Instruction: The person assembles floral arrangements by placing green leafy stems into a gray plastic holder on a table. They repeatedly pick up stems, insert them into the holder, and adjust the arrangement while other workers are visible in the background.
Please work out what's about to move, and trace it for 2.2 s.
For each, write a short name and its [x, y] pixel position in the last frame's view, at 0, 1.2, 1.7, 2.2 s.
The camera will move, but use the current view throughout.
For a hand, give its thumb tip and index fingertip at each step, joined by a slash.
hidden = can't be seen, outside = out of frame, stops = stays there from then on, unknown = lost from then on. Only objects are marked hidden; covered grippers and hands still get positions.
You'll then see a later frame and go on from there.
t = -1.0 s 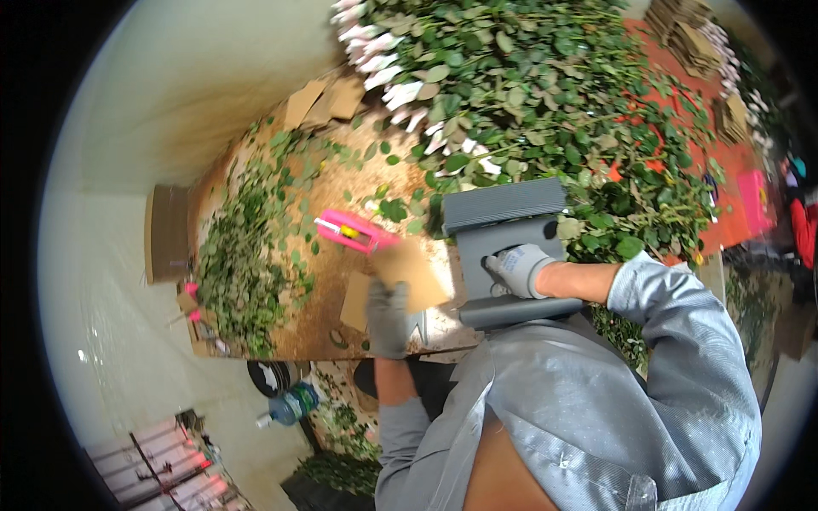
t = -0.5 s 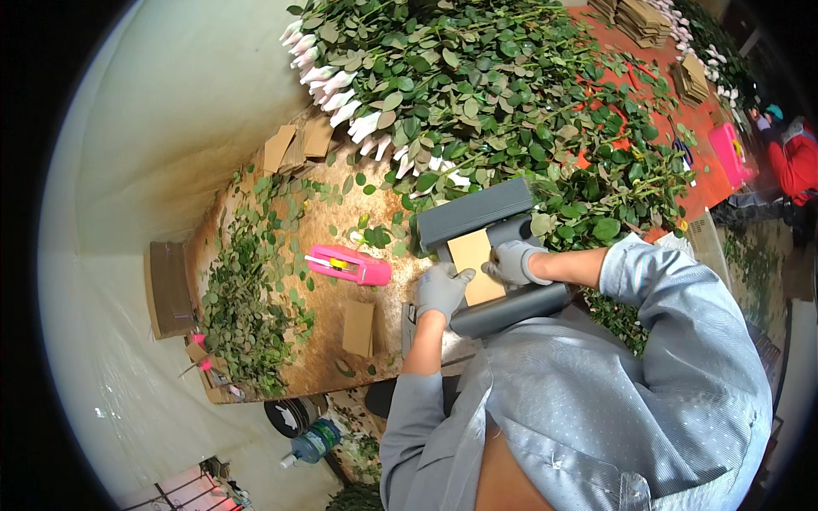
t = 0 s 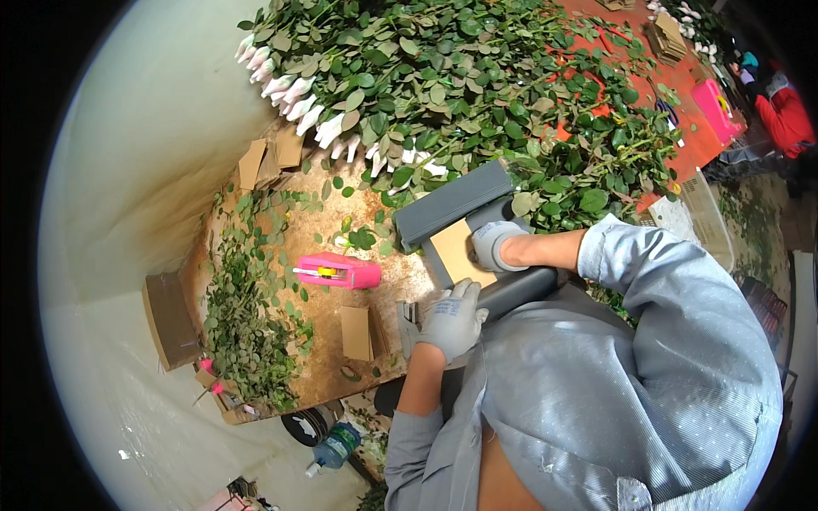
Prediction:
pale pink rose with leafy stem: hidden [479, 115] [520, 217] [513, 249]
right hand: [475, 257]/[481, 253] [465, 117]/[462, 114] [529, 216]/[530, 205] [498, 258]/[491, 246]

